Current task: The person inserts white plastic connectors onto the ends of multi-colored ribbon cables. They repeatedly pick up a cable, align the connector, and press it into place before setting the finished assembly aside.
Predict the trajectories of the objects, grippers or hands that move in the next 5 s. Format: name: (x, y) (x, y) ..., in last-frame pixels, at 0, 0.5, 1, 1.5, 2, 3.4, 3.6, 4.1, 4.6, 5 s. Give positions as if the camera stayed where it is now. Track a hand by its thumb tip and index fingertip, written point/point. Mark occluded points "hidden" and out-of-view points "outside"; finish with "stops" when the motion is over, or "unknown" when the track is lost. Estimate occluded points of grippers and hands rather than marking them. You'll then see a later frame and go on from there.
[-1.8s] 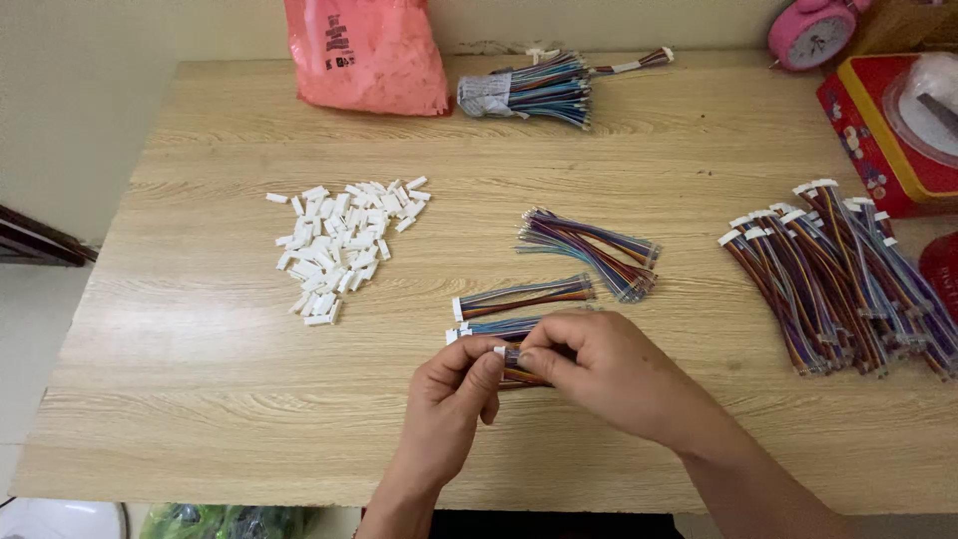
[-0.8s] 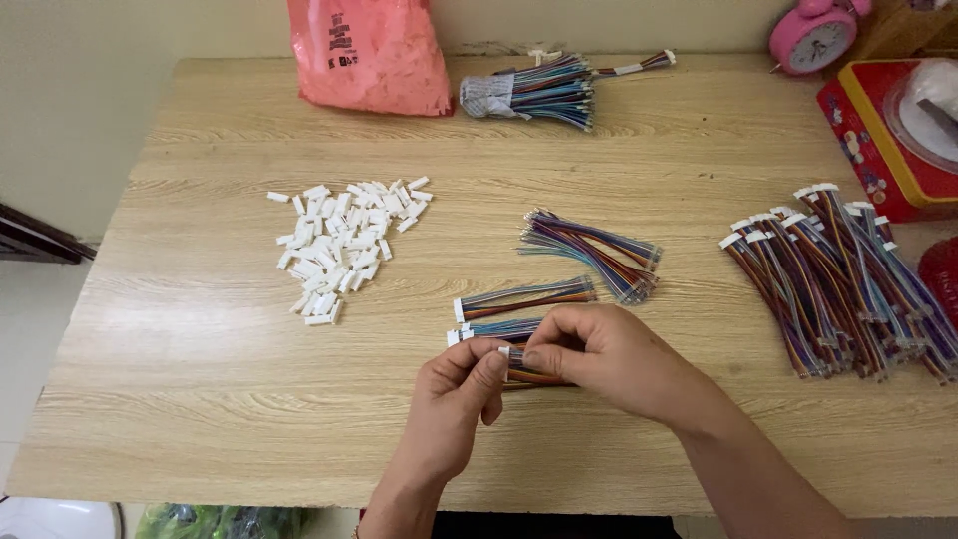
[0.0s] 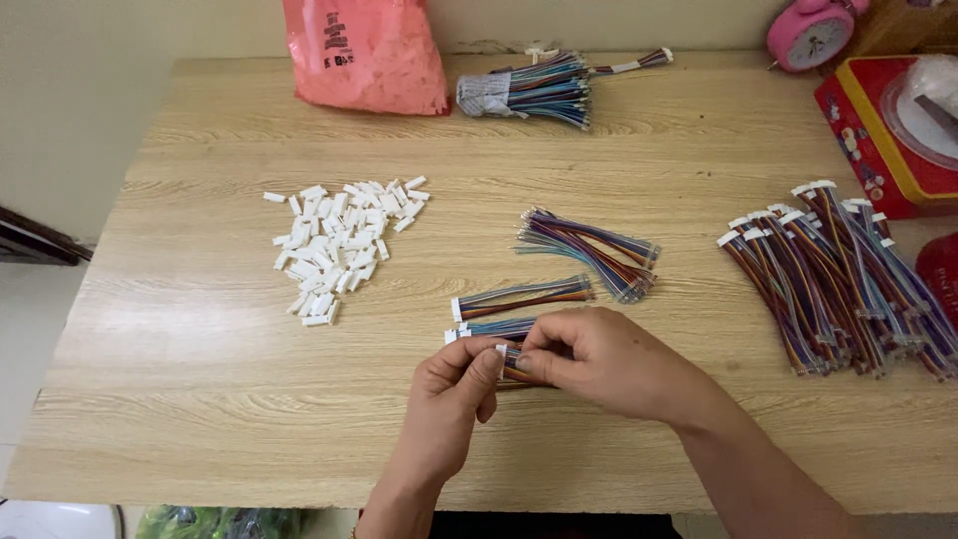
multi-colored ribbon cable with white connector: (551, 353) (548, 355) (544, 353) (524, 301) (503, 298) (488, 284) stops
multi-colored ribbon cable: (593, 234) (593, 234) (593, 234) (593, 234) (593, 234) (593, 234) (593, 234) (585, 197) (562, 189) (502, 245)
left hand: (496, 355)/(509, 353) (489, 350)/(503, 356) (490, 355)/(500, 363) (444, 324)/(463, 324) (445, 316)/(423, 295) (476, 497)/(494, 431) (587, 431)/(594, 401) (565, 401)/(571, 387) (566, 302)/(565, 281) (569, 293)/(577, 300)
right hand: (522, 365)/(536, 370) (515, 362)/(531, 369) (510, 363)/(528, 366) (664, 487)/(648, 452) (671, 354)/(661, 327) (691, 382)/(686, 330) (642, 255)/(640, 221) (619, 236)/(648, 227) (643, 225)/(640, 232) (597, 282)/(591, 282)

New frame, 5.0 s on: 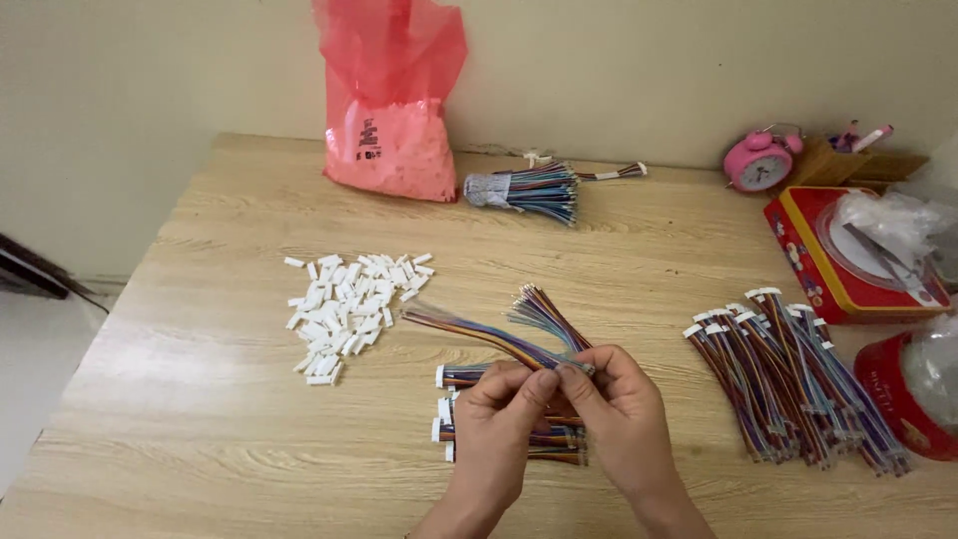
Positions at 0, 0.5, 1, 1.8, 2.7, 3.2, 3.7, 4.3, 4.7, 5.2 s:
multi-colored ribbon cable: (494, 338) (489, 349) (482, 354) (509, 366) (517, 377) (516, 374) (515, 382) (518, 388) (505, 382) (545, 364)
left hand: (546, 379)/(552, 385) (518, 365)/(531, 363) (532, 377)/(545, 369) (487, 360)/(508, 359) (477, 361)/(488, 377) (490, 372)/(502, 368) (474, 368)/(496, 369) (485, 375)/(495, 381) (479, 373)/(489, 378) (413, 322)/(392, 318)
right hand: (570, 371)/(565, 369) (562, 378)/(559, 374) (566, 381)/(563, 375) (573, 389)/(571, 381) (512, 385)/(510, 367) (508, 383)/(504, 387) (521, 384)/(520, 394) (516, 390)/(521, 399) (501, 385)/(503, 391) (523, 367)/(524, 379)

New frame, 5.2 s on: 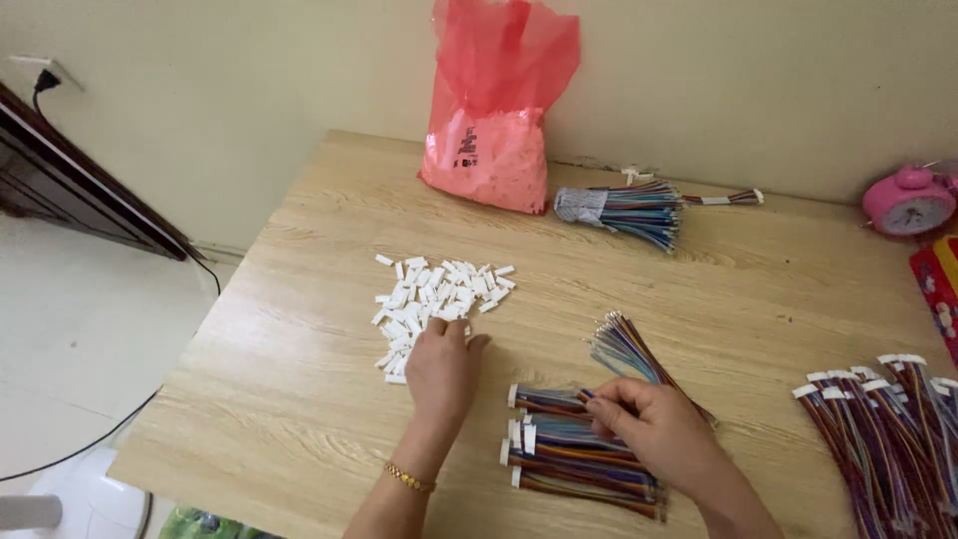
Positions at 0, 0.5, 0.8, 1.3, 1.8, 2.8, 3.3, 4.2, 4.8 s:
multi-colored ribbon cable: (623, 409) (628, 403) (620, 403) (623, 441) (627, 457) (641, 466) stops
white plastic connector: hidden hidden (532, 372) (557, 435) (554, 428) (561, 438) stops
left hand: (484, 338)/(465, 332) (481, 332)/(479, 327) (528, 384)/(527, 369) (552, 433)/(558, 415) (544, 430)/(561, 401) (549, 439)/(566, 409) stops
right hand: (595, 403)/(595, 414) (598, 399)/(594, 410) (594, 398)/(588, 406) (592, 435)/(587, 446) (595, 457)/(597, 471) (591, 474)/(598, 472) (596, 472)/(601, 469) (604, 471)/(610, 470) (604, 469)/(609, 469)

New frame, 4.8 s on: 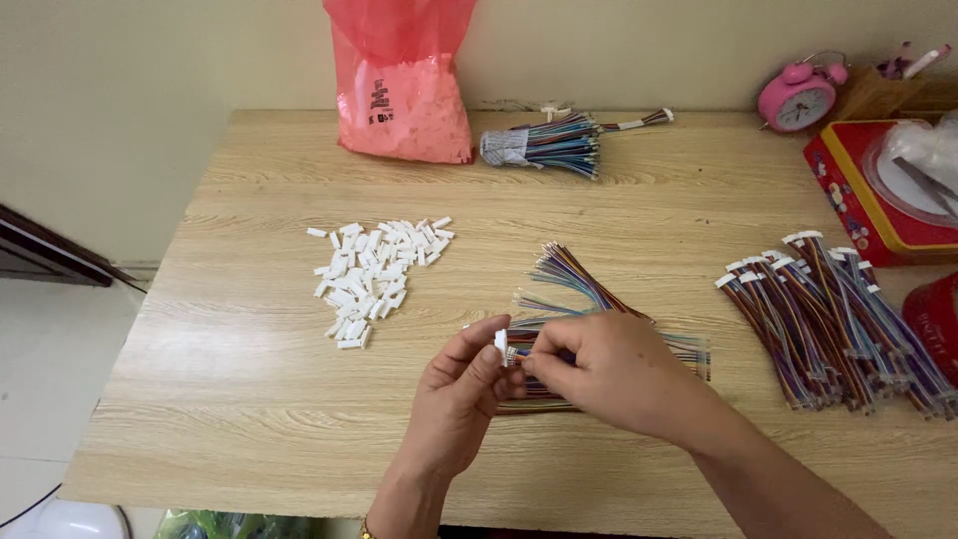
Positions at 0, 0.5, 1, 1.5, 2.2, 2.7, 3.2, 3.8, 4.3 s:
left hand: (493, 352)/(505, 322) (491, 348)/(506, 322) (490, 357)/(499, 326) (493, 359)/(502, 328) (496, 363)/(505, 332) (502, 364)/(510, 333) (511, 366)/(517, 341) stops

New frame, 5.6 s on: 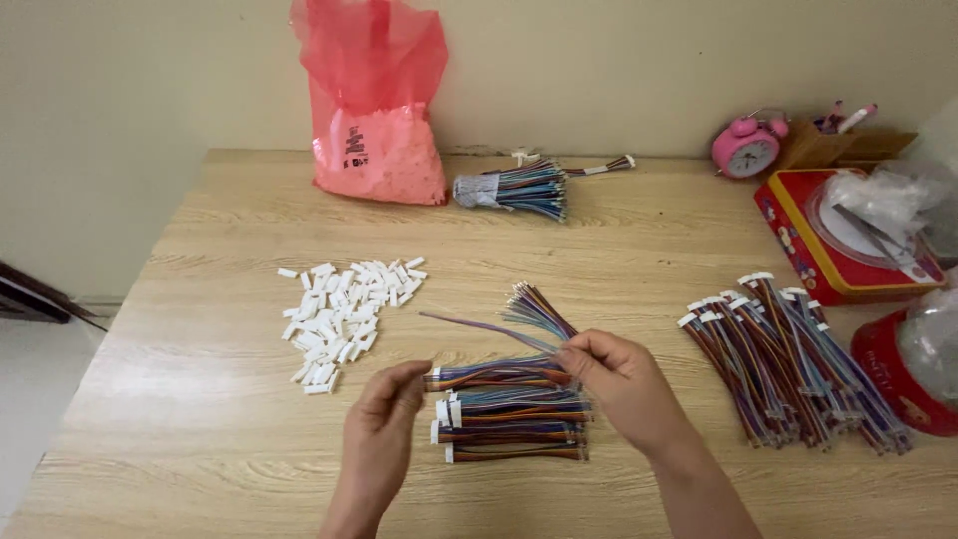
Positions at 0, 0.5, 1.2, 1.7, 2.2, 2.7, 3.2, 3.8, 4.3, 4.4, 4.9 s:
multi-colored ribbon cable: (501, 365) (496, 367) (516, 380) (522, 384) (517, 389) (516, 390) (519, 391) (517, 396) stops
white plastic connector: (434, 377) hidden hidden hidden (472, 361) (468, 367) (475, 362) (475, 355) (470, 366) (472, 366) hidden
left hand: (421, 386)/(428, 367) (547, 388)/(538, 377) (457, 363)/(464, 371) (493, 368)/(493, 394) (507, 382)/(512, 381) (500, 376)/(510, 377) (503, 378)/(512, 385) (499, 383)/(506, 391) (498, 378)/(503, 375) (493, 374)/(503, 378) (481, 371)/(501, 394)
right hand: (561, 354)/(557, 369) (553, 378)/(541, 387) (595, 386)/(589, 395) (541, 372)/(540, 345) (523, 378)/(522, 387) (525, 376)/(526, 385) (526, 383)/(535, 389) (522, 391)/(532, 389) (525, 385)/(532, 392) (527, 386)/(533, 394) (533, 392)/(541, 398)

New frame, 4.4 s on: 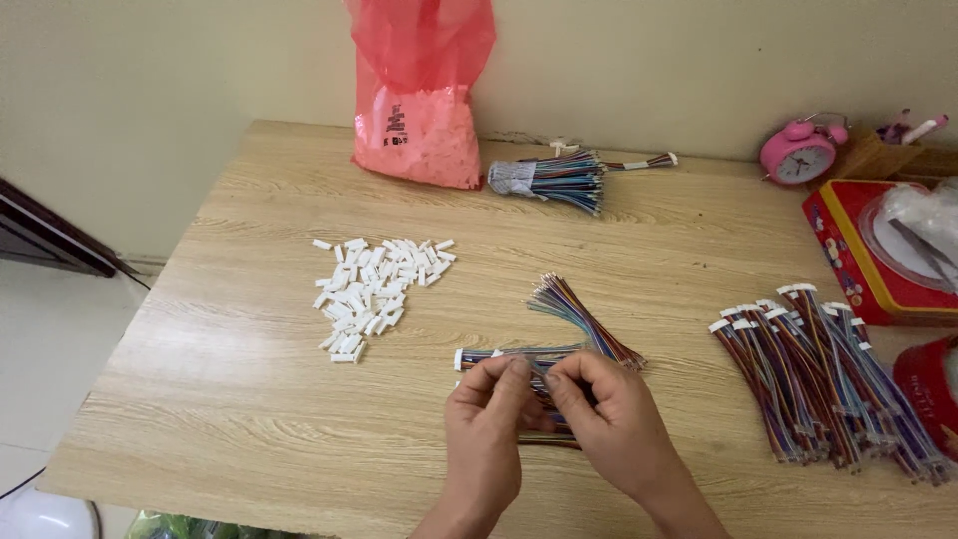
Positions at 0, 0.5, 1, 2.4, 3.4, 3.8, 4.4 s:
multi-colored ribbon cable: (540, 391) (540, 395) (543, 406) (549, 420) (559, 414) stops
white plastic connector: (497, 355) hidden hidden (509, 401) stops
left hand: (517, 365)/(527, 369) (506, 361)/(524, 385) (522, 381)/(529, 400) (497, 389)/(506, 398) (500, 389)/(511, 399) stops
right hand: (551, 379)/(556, 388) (557, 387)/(564, 393) (558, 399)/(570, 411) (541, 402)/(552, 411) stops

